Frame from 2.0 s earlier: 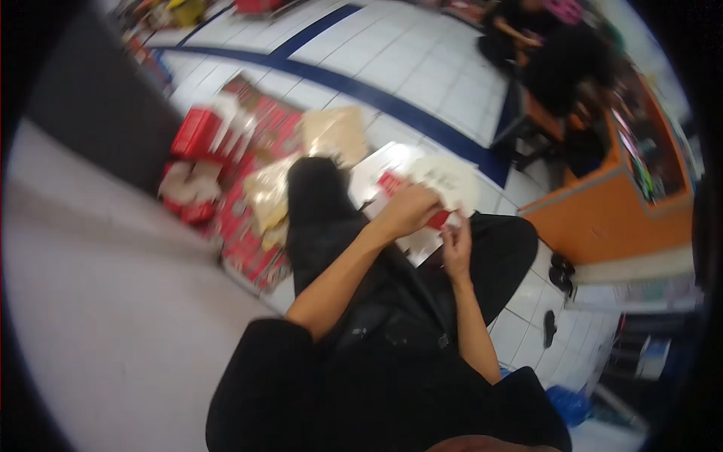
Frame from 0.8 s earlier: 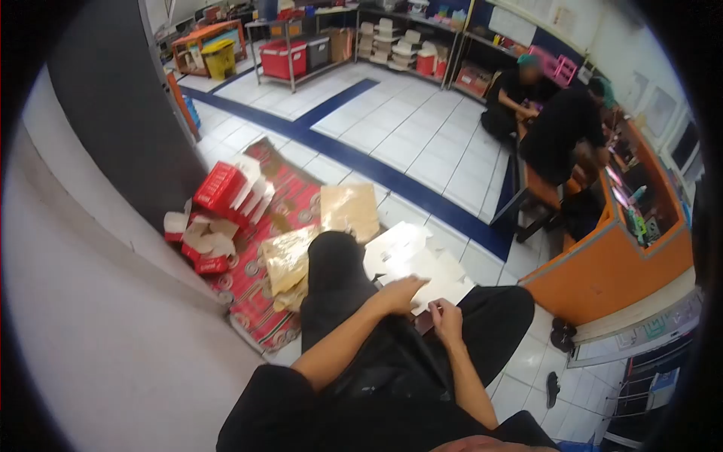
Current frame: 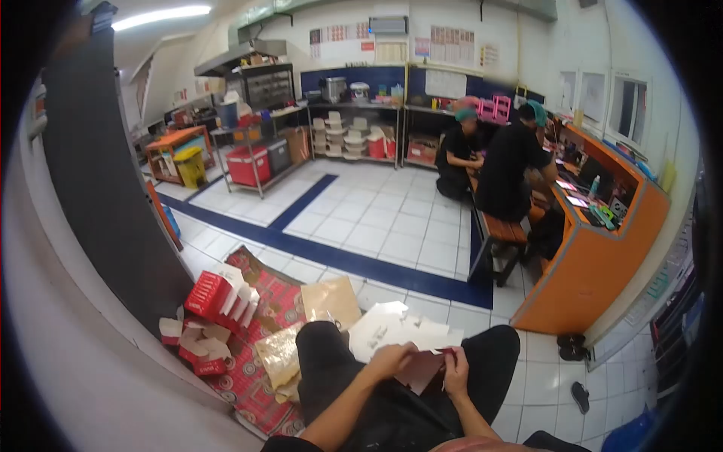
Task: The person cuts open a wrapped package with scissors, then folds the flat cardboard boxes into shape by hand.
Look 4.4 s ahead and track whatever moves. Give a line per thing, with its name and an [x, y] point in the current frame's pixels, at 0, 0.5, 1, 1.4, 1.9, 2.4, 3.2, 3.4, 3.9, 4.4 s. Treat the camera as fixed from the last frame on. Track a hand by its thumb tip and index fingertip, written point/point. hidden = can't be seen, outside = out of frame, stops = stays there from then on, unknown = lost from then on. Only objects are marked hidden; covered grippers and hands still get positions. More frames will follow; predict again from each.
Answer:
red and white cardboard food box: [423, 356] [423, 354] [426, 355] [424, 357] [420, 360] [424, 330] [392, 333] [391, 331] [396, 336] [405, 340]
left hand: [409, 357]/[413, 350] [412, 355]/[415, 351] [415, 353]/[418, 349] [413, 355]/[414, 353] [413, 358]/[416, 356] [430, 343]/[431, 333] [435, 347]/[434, 334] [436, 348]/[435, 337] [437, 350]/[438, 338] [440, 353]/[434, 332]
right hand: [447, 354]/[444, 352] [429, 367]/[430, 361] [434, 356]/[441, 351] [427, 360]/[433, 356] [424, 365]/[427, 362] [441, 350]/[460, 333] [443, 348]/[445, 347] [438, 351]/[441, 348] [440, 357]/[444, 353] [434, 362]/[453, 346]

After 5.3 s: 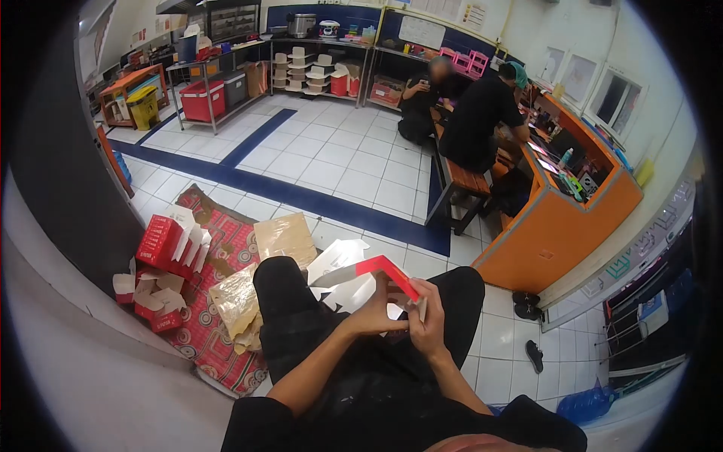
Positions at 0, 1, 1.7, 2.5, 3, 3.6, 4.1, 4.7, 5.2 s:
red and white cardboard food box: [373, 280] [364, 295] [361, 297] [386, 276] [416, 297] [410, 294] [407, 296] [409, 291] [400, 300]
left hand: [411, 324]/[398, 271] [403, 302]/[408, 284] [395, 300]/[399, 287] [421, 313]/[420, 292] [408, 323]/[415, 311] [393, 298]/[402, 290] [391, 301]/[399, 295] [388, 296]/[395, 291] [396, 306]/[394, 302]
right hand: [414, 304]/[412, 283] [425, 296]/[431, 292] [421, 305]/[418, 293] [425, 303]/[425, 298] [434, 308]/[430, 294] [442, 298]/[436, 298] [434, 302]/[429, 299] [439, 302]/[434, 299] [408, 321]/[411, 306]

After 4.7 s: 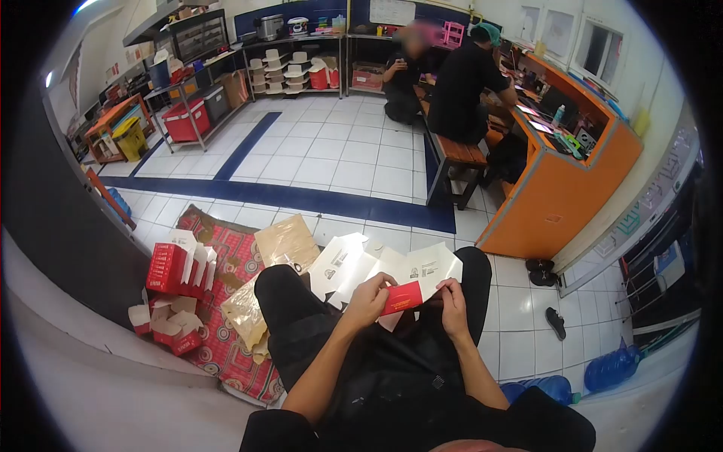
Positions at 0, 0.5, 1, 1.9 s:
red and white cardboard food box: [407, 282] [400, 292] [400, 290] [377, 289]
left hand: [385, 292]/[393, 285] [396, 299]/[394, 295] stops
right hand: [440, 289]/[436, 287] [411, 313]/[412, 297] [415, 302]/[417, 291] [402, 306]/[403, 299]

